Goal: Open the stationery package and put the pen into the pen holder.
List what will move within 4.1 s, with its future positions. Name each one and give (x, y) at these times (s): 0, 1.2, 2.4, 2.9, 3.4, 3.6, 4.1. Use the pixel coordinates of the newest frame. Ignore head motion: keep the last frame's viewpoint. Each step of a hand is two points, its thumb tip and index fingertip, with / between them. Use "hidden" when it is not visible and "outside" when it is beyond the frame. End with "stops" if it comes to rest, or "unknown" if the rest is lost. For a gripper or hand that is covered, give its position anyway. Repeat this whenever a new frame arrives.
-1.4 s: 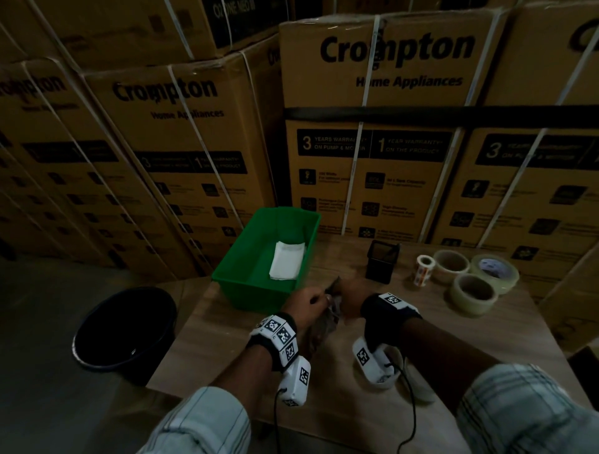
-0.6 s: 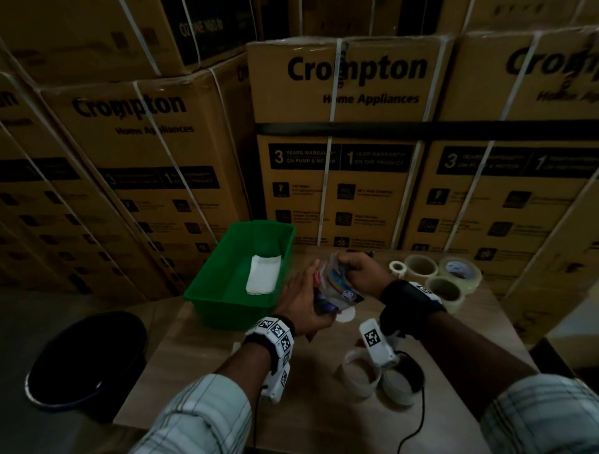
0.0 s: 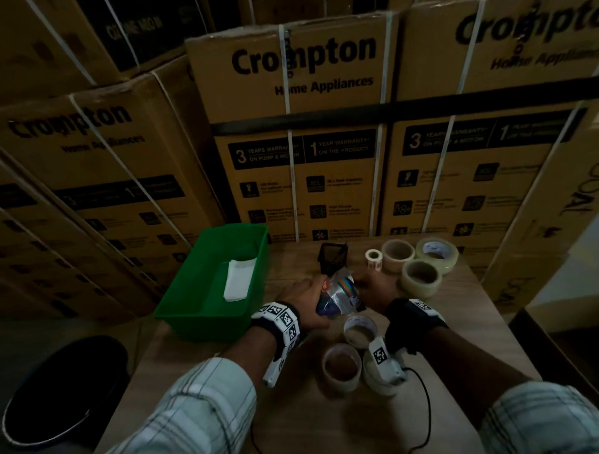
shiny foil stationery package: (339, 295) (341, 295) (321, 269) (312, 273) (313, 287) (312, 299) (313, 302)
left hand: (329, 323)/(326, 281) (334, 306)/(330, 283) (329, 273)/(338, 257) (318, 276)/(327, 258) (313, 292)/(322, 263) (317, 303)/(319, 278) (323, 310)/(324, 286)
right hand: (359, 288)/(351, 293) (354, 285)/(352, 288) (345, 287)/(339, 280) (334, 277)/(328, 276) (339, 284)/(336, 282) (335, 298)/(330, 299) (331, 300)/(331, 299)

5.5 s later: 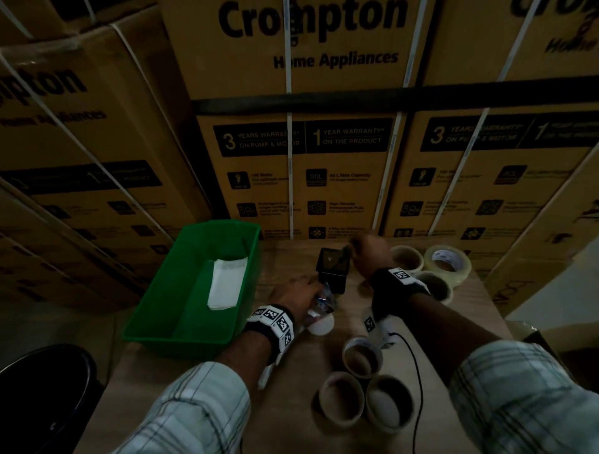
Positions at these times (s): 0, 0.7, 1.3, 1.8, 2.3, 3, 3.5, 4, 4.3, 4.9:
shiny foil stationery package: (314, 305) (311, 315) (306, 314) (305, 306) (295, 279) (310, 282) (310, 277) (312, 264) (308, 262) (306, 263)
left hand: (316, 320)/(321, 292) (309, 316)/(308, 292) (300, 317)/(298, 313) (298, 301)/(296, 307) (296, 284)/(290, 282) (293, 276)/(293, 274) (291, 268)/(291, 265) (289, 256)/(288, 256) (280, 253)/(282, 254) (278, 257)/(279, 260)
right hand: (350, 246)/(353, 245) (325, 305)/(322, 304) (325, 294)/(324, 308) (332, 306)/(332, 311) (325, 289)/(314, 291) (323, 289)/(318, 289) (318, 287)/(314, 283) (328, 274)/(327, 271) (355, 249)/(349, 249) (348, 245)/(345, 245)

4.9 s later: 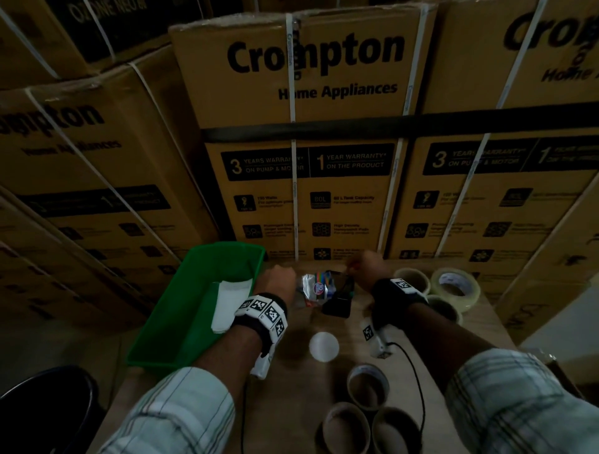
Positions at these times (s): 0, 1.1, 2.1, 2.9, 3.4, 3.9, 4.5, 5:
shiny foil stationery package: (309, 287) (315, 280) (306, 285) (307, 279) (316, 279) (318, 269) (323, 271) (319, 285)
left hand: (281, 282)/(282, 284) (317, 278)/(314, 276) (280, 277)/(285, 278) (282, 274)/(288, 273) (301, 279)/(293, 266) (285, 284)/(286, 285) (328, 289)/(316, 264) (303, 279)/(307, 266)
right hand: (352, 269)/(348, 268) (341, 304)/(336, 291) (382, 244)/(378, 242) (320, 276)/(321, 284) (326, 255)/(329, 263) (335, 242)/(338, 252) (330, 253)/(333, 268) (337, 269)/(337, 278)

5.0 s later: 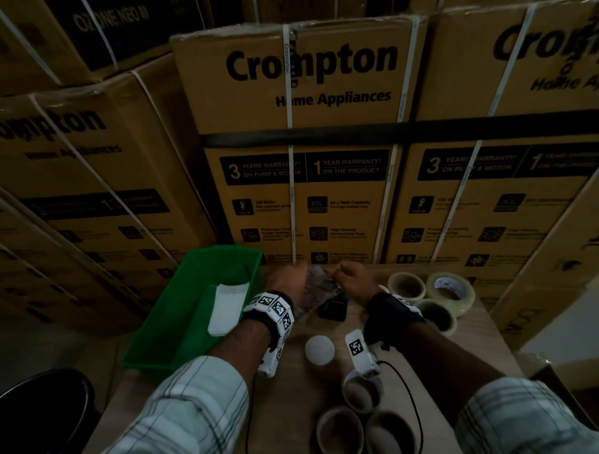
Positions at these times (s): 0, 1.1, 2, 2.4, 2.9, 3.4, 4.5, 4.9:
shiny foil stationery package: (314, 288) (316, 298) (322, 294) (295, 296) (287, 293) (288, 294) (313, 291) (319, 290)
left hand: (298, 282)/(302, 269) (314, 301)/(316, 299) (319, 314)/(318, 263) (312, 308)/(329, 270) (317, 307)/(333, 273) (305, 303)/(323, 268) (308, 313)/(305, 269) (309, 311)/(311, 268)
right hand: (332, 272)/(332, 281) (326, 287)/(322, 287) (339, 282)/(338, 277) (332, 290)/(325, 293) (329, 292)/(317, 294) (327, 296)/(321, 293) (353, 270)/(348, 262) (347, 262)/(350, 271)

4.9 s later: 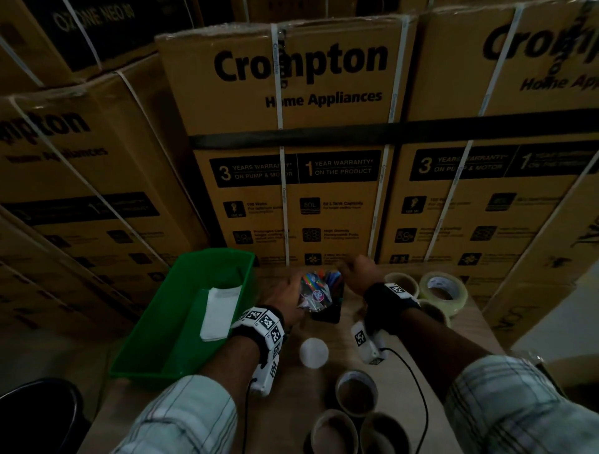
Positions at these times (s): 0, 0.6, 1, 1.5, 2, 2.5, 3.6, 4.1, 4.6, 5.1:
shiny foil stationery package: (312, 293) (313, 286) (316, 284) (302, 282) (294, 288) (298, 268) (268, 249) (272, 267) (267, 273) (287, 272)
yellow-orange pen: hidden hidden hidden hidden hidden hidden (338, 259) (339, 269) (333, 279) hidden
left hand: (302, 314)/(304, 271) (316, 309)/(310, 262) (308, 303)/(305, 279) (305, 285)/(315, 318) (299, 291)/(305, 297) (300, 274)/(299, 281) (266, 247)/(272, 254) (266, 259)/(273, 266) (263, 267)/(267, 275) (285, 272)/(287, 269)
right hand: (339, 264)/(343, 273) (325, 273)/(331, 289) (336, 264)/(332, 279) (330, 262)/(329, 282) (330, 290)/(327, 285) (334, 274)/(311, 279) (358, 259)/(350, 262) (359, 258)/(349, 257) (341, 271)/(333, 258) (322, 274)/(323, 283)

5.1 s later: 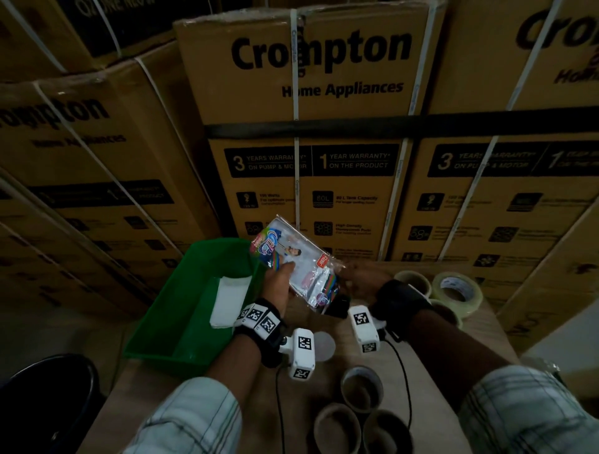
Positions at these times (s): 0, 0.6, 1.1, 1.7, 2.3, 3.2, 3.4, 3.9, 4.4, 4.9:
shiny foil stationery package: (297, 265) (346, 285) (346, 332) (360, 435) (367, 420) (375, 419) stops
small clear pack of pastel pens: hidden hidden (190, 448) (190, 448) (190, 448) (190, 448) (190, 448) (191, 439) (206, 444) outside
left hand: (295, 264)/(297, 261) (305, 289)/(308, 285) (301, 343)/(305, 350) (304, 449)/(306, 440) (318, 435)/(323, 427) outside (183, 453)/outside outside/(179, 446) outside/(199, 451) outside
right hand: (332, 268)/(333, 277) (386, 280)/(386, 275) (391, 347)/(391, 345) (407, 435)/outside (409, 420)/(418, 442) (257, 452)/(260, 442) outside/(225, 436) outside/(205, 436) outside outside

